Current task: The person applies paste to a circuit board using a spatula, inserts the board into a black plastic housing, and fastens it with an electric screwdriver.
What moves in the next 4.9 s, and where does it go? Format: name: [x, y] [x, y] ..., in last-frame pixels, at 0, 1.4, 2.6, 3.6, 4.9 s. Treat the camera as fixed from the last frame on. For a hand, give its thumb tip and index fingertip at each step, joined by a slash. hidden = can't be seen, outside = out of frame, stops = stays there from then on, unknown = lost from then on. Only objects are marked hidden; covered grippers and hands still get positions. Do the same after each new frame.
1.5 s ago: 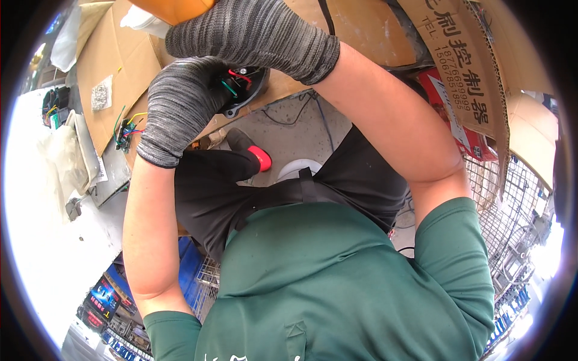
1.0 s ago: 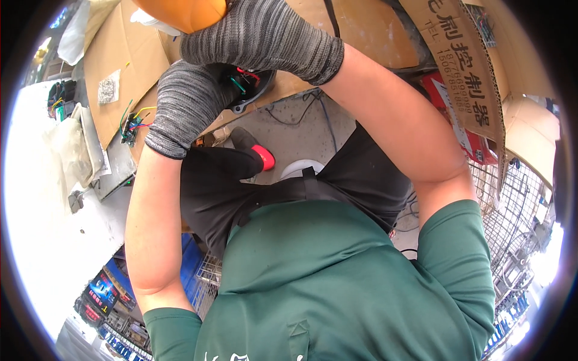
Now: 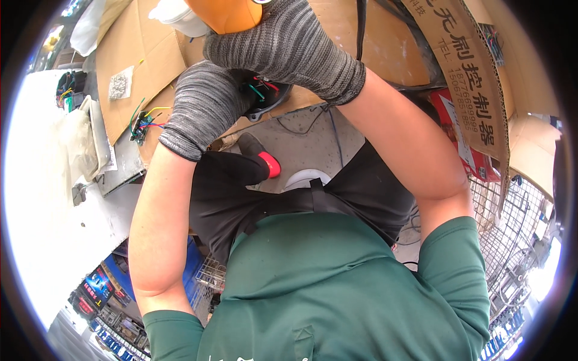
orange and black electric screwdriver: [230, 18] [235, 11] [224, 14] [210, 26] hidden
circuit board with colored wires: [259, 88] [260, 94] [258, 104] [262, 94] [263, 89]
right hand: [195, 43]/[186, 7] [208, 57]/[203, 17] [203, 60]/[198, 12] [190, 60]/[175, 23] unknown

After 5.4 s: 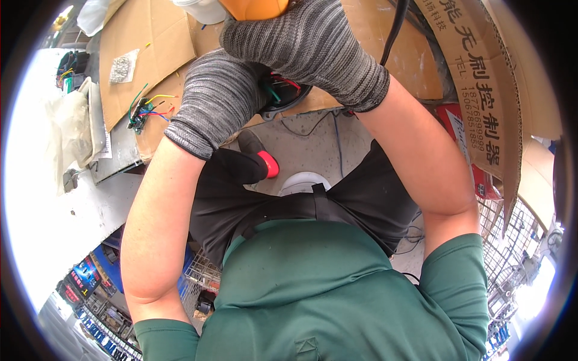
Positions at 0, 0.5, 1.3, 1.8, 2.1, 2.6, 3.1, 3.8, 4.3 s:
orange and black electric screwdriver: [255, 10] [264, 7] outside outside outside outside outside [326, 3] outside
circuit board with colored wires: [277, 85] [276, 86] [274, 97] [278, 90] [278, 92] [276, 98] [277, 90] [275, 80] [280, 79]
left hand: [264, 82]/[261, 68] [268, 85]/[263, 69] [279, 92]/[264, 65] [273, 95]/[261, 71] [274, 96]/[258, 75] [273, 86]/[263, 63] [267, 96]/[254, 81] [254, 101]/[243, 82] [259, 109]/[255, 91]
right hand: [218, 36]/outside [223, 33]/outside [235, 37]/outside [240, 36]/outside [243, 41]/[244, 7] [243, 36]/[243, 7] [253, 27]/outside [302, 76]/outside [320, 54]/outside

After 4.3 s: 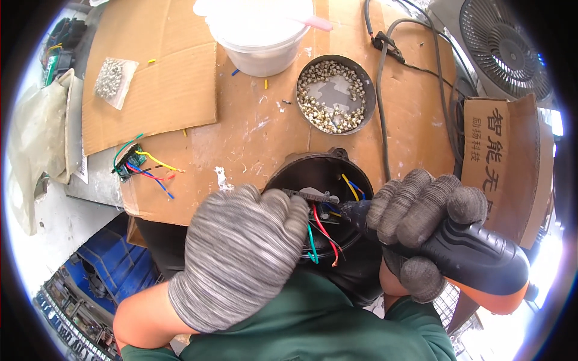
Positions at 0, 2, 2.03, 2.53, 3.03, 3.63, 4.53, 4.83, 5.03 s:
orange and black electric screwdriver: [452, 248] [458, 268] [458, 267] [459, 267] [459, 261] [457, 269] [405, 215] [409, 183] [398, 183]
circuit board with colored wires: [316, 204] [318, 205] [316, 204] [311, 202] [313, 203] [317, 203] [302, 201] [304, 186] [302, 188]
left hand: [286, 235]/[284, 208] [279, 214]/[279, 205] [278, 213]/[278, 205] [282, 213]/[278, 207] [280, 213]/[278, 206] [281, 207]/[277, 202] [281, 177]/[276, 164] [269, 171]/[265, 161] [275, 171]/[271, 163]
right hand: [395, 298]/[461, 195] [395, 283]/[429, 179] [399, 284]/[432, 177] [392, 314]/[445, 191] [362, 287]/[398, 175] [375, 308]/[417, 176] [314, 258]/[346, 188] [305, 225]/[334, 189] [307, 229]/[321, 183]

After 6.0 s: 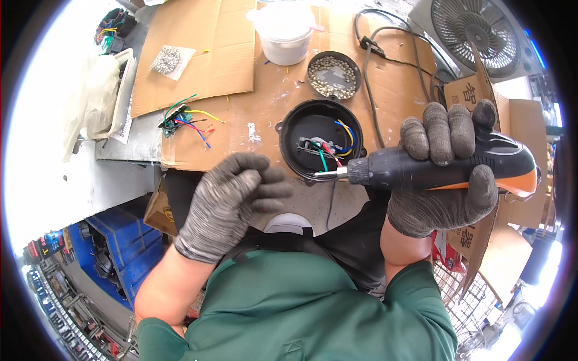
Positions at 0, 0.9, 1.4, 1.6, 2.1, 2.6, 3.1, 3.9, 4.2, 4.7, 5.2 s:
orange and black electric screwdriver: [433, 168] [399, 152] [394, 122] [394, 120] [384, 98] [352, 100] [328, 98] [316, 101] [318, 105] [425, 105] [395, 105]
round black plastic housing: [321, 140] [321, 140] [321, 140] [321, 140] [323, 143] [327, 148] [326, 147] [329, 144] [327, 148] [325, 147] [310, 145]
small silver screw: hidden [305, 174] [285, 136] [290, 138] hidden hidden hidden hidden hidden hidden hidden
left hand: [254, 173]/[265, 160] [285, 185]/[298, 168] [294, 154]/[305, 115] [293, 151]/[301, 120] [296, 158]/[294, 108] [306, 160]/[297, 109] [304, 156]/[300, 106] [307, 154]/[302, 104] [305, 154]/[302, 105] [298, 153]/[294, 114] [301, 143]/[284, 106]
right hand: [484, 186]/[484, 94] [450, 169]/[446, 78] [453, 128]/[440, 47] [451, 123]/[435, 45] [392, 121]/[400, 33] [330, 126]/[365, 55] [304, 128]/[348, 57] [290, 137]/[326, 67] [292, 131]/[319, 67] [365, 130]/[374, 48] [330, 130]/[343, 73]

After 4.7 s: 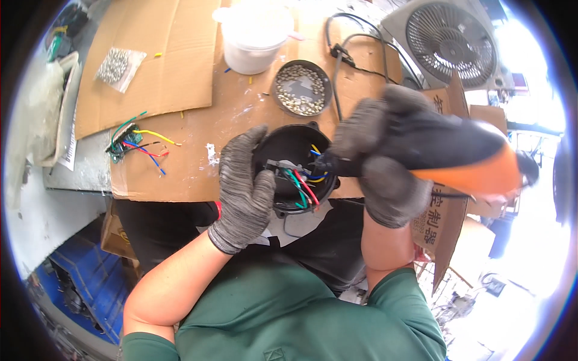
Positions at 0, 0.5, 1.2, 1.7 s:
orange and black electric screwdriver: [429, 155] [377, 129] [386, 166] [340, 127]
round black plastic housing: [294, 168] [275, 167] [271, 182] [269, 191]
left hand: [265, 175]/[260, 132] [272, 168]/[250, 123] [244, 164]/[238, 144] [257, 158]/[242, 125]
right hand: [363, 174]/[380, 80] [312, 160]/[330, 96] [370, 226]/[365, 86] [302, 191]/[326, 92]

